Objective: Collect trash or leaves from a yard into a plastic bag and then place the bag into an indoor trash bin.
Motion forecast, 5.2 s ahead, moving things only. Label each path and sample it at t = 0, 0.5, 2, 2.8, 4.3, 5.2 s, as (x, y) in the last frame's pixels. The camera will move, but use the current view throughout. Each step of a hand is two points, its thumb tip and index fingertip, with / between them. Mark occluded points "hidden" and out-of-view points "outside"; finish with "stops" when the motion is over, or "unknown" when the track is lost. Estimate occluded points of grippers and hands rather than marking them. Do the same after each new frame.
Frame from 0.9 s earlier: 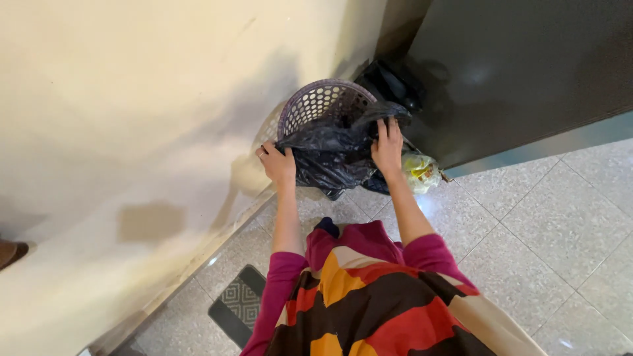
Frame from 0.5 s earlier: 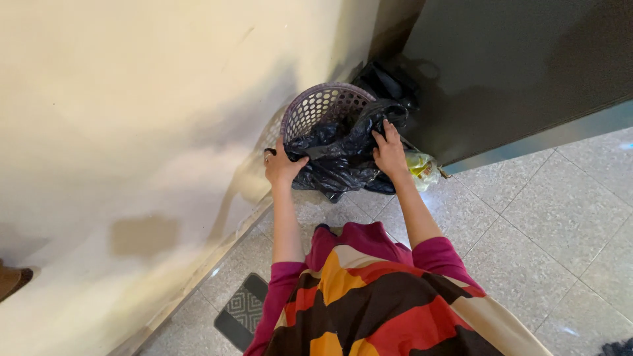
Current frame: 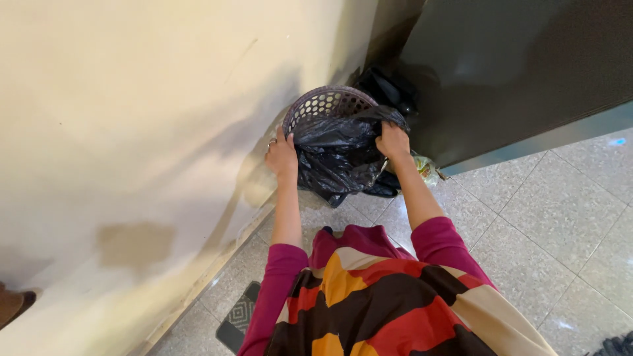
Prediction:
black plastic trash bag: (341, 150) (342, 128) (342, 132) (348, 139) (350, 139) (346, 126)
purple perforated trash bin: (333, 121) (349, 113) (354, 134) (351, 140) (351, 141) (347, 129)
left hand: (291, 134)/(277, 126) (287, 136)/(275, 128) (314, 155)/(288, 142) (308, 161)/(300, 136) (335, 171)/(325, 162) (329, 176)/(332, 169)
right hand: (380, 137)/(384, 121) (397, 132)/(403, 132) (405, 128)/(406, 126) (403, 159)/(411, 154) (398, 164)/(400, 156) (393, 154)/(395, 150)

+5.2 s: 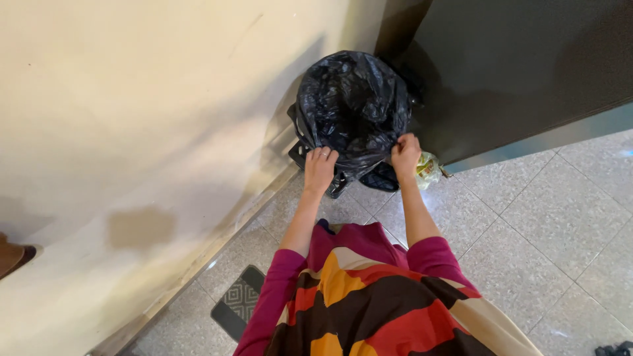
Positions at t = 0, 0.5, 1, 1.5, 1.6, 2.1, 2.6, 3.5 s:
black plastic trash bag: (352, 112) (361, 107) (359, 109) (366, 119) (366, 123) (367, 134) (371, 142) (371, 146)
purple perforated trash bin: (353, 112) (363, 108) (360, 110) (367, 120) (367, 124) (368, 134) (372, 143) (370, 146)
left hand: (332, 161)/(336, 154) (316, 142)/(310, 132) (321, 134)/(304, 106) (324, 139)/(306, 109) (321, 141)/(305, 111) (320, 152)/(305, 123) (323, 158)/(310, 129) (321, 158)/(309, 129)
right hand: (398, 144)/(400, 140) (416, 140)/(419, 134) (398, 131)/(418, 117) (375, 147)/(372, 138) (379, 151)/(379, 143) (377, 154)/(377, 150) (352, 137)/(346, 130) (362, 162)/(358, 146)

